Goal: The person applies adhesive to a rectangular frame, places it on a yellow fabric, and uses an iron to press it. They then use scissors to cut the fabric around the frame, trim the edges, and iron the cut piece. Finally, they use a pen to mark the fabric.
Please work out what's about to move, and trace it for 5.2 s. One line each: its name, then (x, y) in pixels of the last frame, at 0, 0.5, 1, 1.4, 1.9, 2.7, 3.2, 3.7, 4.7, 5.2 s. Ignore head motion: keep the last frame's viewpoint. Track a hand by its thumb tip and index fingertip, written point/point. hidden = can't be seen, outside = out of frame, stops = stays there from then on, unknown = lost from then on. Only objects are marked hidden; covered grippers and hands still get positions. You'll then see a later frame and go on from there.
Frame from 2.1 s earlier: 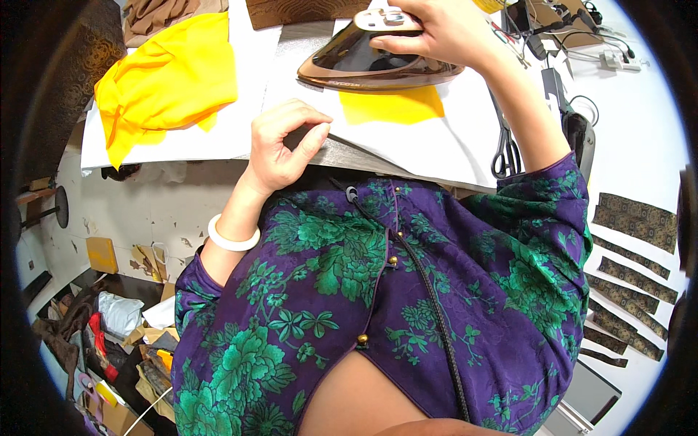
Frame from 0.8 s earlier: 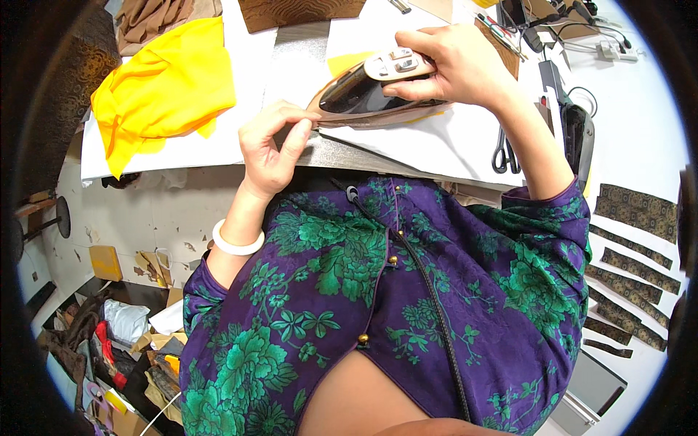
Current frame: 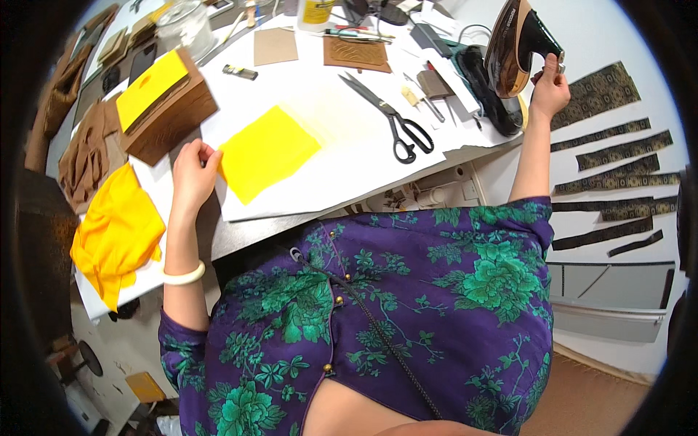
black and copper iron: (517, 49) (526, 78) (517, 91) stops
yellow fabric piece with frame: (268, 152) (238, 143) (233, 162) (239, 121) (175, 174) (137, 170) (136, 155) (134, 159) (135, 156) (152, 158)
large black scissors: (390, 113) (390, 113) (390, 113) (390, 113) (390, 113) (339, 123) (258, 203) (259, 203) (262, 202) (259, 194)
left hand: (218, 150)/(207, 156) (196, 142)/(183, 124) (188, 191)/(185, 188) (208, 238)/(170, 198) (209, 187)/(216, 151) (163, 180)/(170, 139) (165, 169)/(181, 127) (170, 166)/(177, 137) (165, 167)/(181, 125) (189, 175)/(197, 143)
right hand: (548, 55)/(540, 72) (544, 63)/(544, 81) (404, 76)/(355, 92) (284, 158)/(290, 109) (399, 127)/(402, 110) (361, 177)/(362, 150) (298, 253)/(280, 222) (296, 256)/(283, 222) (296, 255)/(285, 223) (297, 252)/(283, 216)

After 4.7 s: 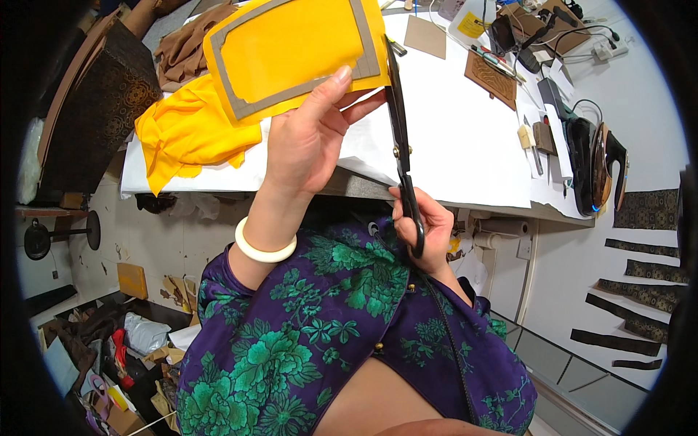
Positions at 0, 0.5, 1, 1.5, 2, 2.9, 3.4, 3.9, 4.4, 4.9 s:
yellow fabric piece with frame: (297, 49) (314, 60) (312, 60) (310, 56) (329, 75) (328, 79) (338, 84) (346, 83) (375, 55) (282, 30)
large black scissors: (401, 153) (410, 143) (408, 140) (408, 138) (422, 132) (423, 130) (429, 126) (493, 100) (481, 98) (404, 132)
left hand: (337, 71)/(361, 49) (356, 90)/(373, 71) (357, 92)/(374, 71) (354, 90)/(371, 68) (369, 117)/(382, 92) (368, 125)/(379, 99) (370, 133)/(379, 107) (336, 149)/(354, 120) (337, 149)/(360, 116) (317, 68)/(330, 47)
right hand: (394, 221)/(392, 189) (402, 215)/(396, 180) (398, 212)/(395, 180) (395, 209)/(394, 181) (406, 204)/(402, 171) (409, 202)/(401, 171) (411, 194)/(406, 167) (433, 147)/(452, 129) (390, 137)/(425, 125) (394, 202)/(392, 169)

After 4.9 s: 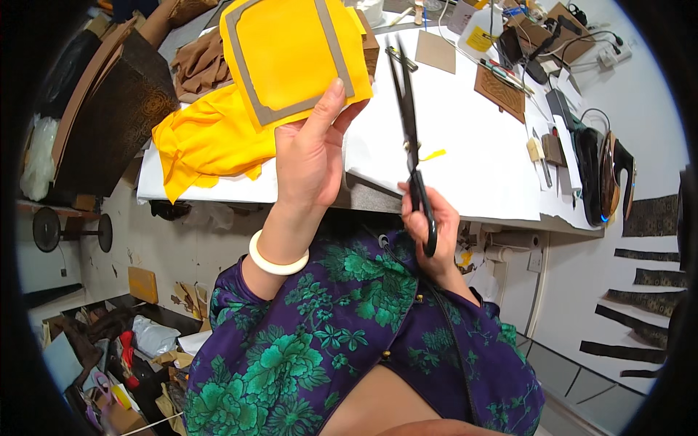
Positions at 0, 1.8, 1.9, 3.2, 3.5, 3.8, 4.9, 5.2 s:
yellow fabric piece with frame: (294, 50) (290, 48) (288, 46) (306, 47) (313, 48) (313, 49) (335, 54) (346, 57)
large black scissors: (412, 148) (406, 162) (405, 162) (395, 158) (400, 156) (399, 156) (413, 149) (419, 144)
left hand: (329, 88)/(340, 66) (340, 79)/(350, 67) (339, 80)/(347, 67) (342, 77)/(346, 67) (349, 80)/(353, 69) (349, 80)/(353, 69) (372, 93)/(375, 82) (381, 101)/(384, 88)
right hand: (403, 216)/(402, 184) (405, 230)/(396, 197) (404, 231)/(396, 199) (394, 225)/(388, 194) (397, 224)/(392, 192) (395, 223)/(392, 192) (408, 219)/(399, 186) (407, 215)/(403, 182)

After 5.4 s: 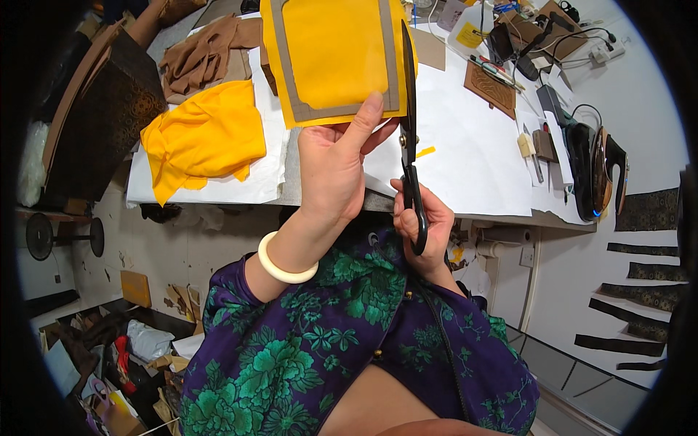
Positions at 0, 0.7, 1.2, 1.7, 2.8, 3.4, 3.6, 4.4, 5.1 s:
yellow fabric piece with frame: (336, 52) (335, 48) (357, 61) (364, 66) (371, 74) (375, 77) (374, 77) (391, 89) (306, 45)
large black scissors: (409, 142) (405, 142) (420, 138) (425, 140) (434, 133) (435, 130) (433, 130) (504, 103) (418, 150)
left hand: (371, 99)/(374, 85) (371, 100)/(372, 86) (390, 121)/(389, 106) (397, 130)/(397, 112) (400, 140)/(399, 122) (402, 144)/(401, 127) (403, 143)/(402, 127) (344, 140)/(345, 114) (344, 66)/(356, 52)
right hand: (396, 209)/(393, 180) (391, 208)/(391, 182) (405, 207)/(401, 175) (404, 203)/(404, 173) (417, 196)/(410, 166) (413, 191)/(411, 165) (411, 191)/(410, 165) (445, 123)/(466, 120) (409, 221)/(401, 185)

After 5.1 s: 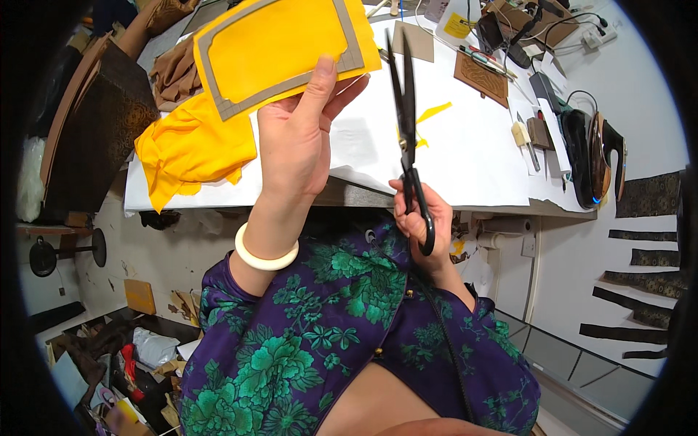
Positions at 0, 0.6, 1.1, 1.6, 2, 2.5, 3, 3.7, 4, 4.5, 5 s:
yellow fabric piece with frame: (286, 46) (290, 46) (285, 45) (282, 42) (291, 47) (302, 50) (307, 51) (306, 51) (320, 59) (330, 66) (325, 67)
large black scissors: (408, 144) (399, 145) (399, 146) (399, 145) (405, 140) (406, 139) (409, 134) (403, 136) (415, 127) (423, 122) (433, 118)
left hand: (325, 64)/(337, 49) (336, 63)/(352, 52) (334, 59)/(349, 48) (333, 56)/(349, 45) (340, 68)/(357, 55) (350, 76)/(366, 65) (358, 80)/(372, 68) (353, 79)/(365, 67) (366, 94)/(377, 81) (378, 108)/(388, 90) (370, 109)/(380, 94)
right hand: (402, 216)/(393, 180) (388, 221)/(387, 183) (385, 219)/(390, 182) (386, 219)/(387, 186) (395, 217)/(389, 181) (397, 214)/(389, 178) (391, 210)/(390, 174) (386, 205)/(387, 177) (398, 204)/(395, 170) (400, 196)/(399, 165) (409, 187)/(412, 158)

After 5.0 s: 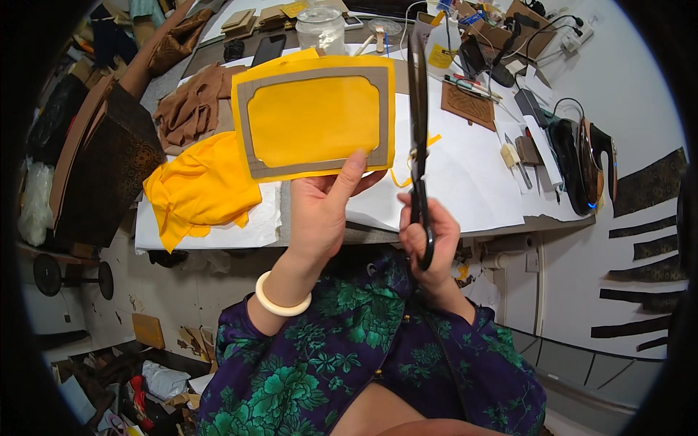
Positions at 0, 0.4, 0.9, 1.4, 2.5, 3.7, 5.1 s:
yellow fabric piece with frame: (314, 119) (345, 127) (292, 91) (278, 84) (267, 77) (295, 76) (320, 89)
large black scissors: (418, 155) (466, 117) (413, 127) (375, 180) (374, 182) (384, 167) (396, 154)
left hand: (358, 156)/(366, 140) (344, 187)/(347, 170) (310, 140)/(321, 124) (306, 118)/(320, 106) (303, 117)/(319, 106) (326, 134)/(345, 125) (349, 154)/(362, 140)
right hand: (401, 222)/(402, 195) (412, 154)/(434, 137) (387, 196)/(390, 174) (370, 249)/(364, 214) (367, 247)/(367, 218) (374, 236)/(372, 208) (382, 223)/(378, 198)

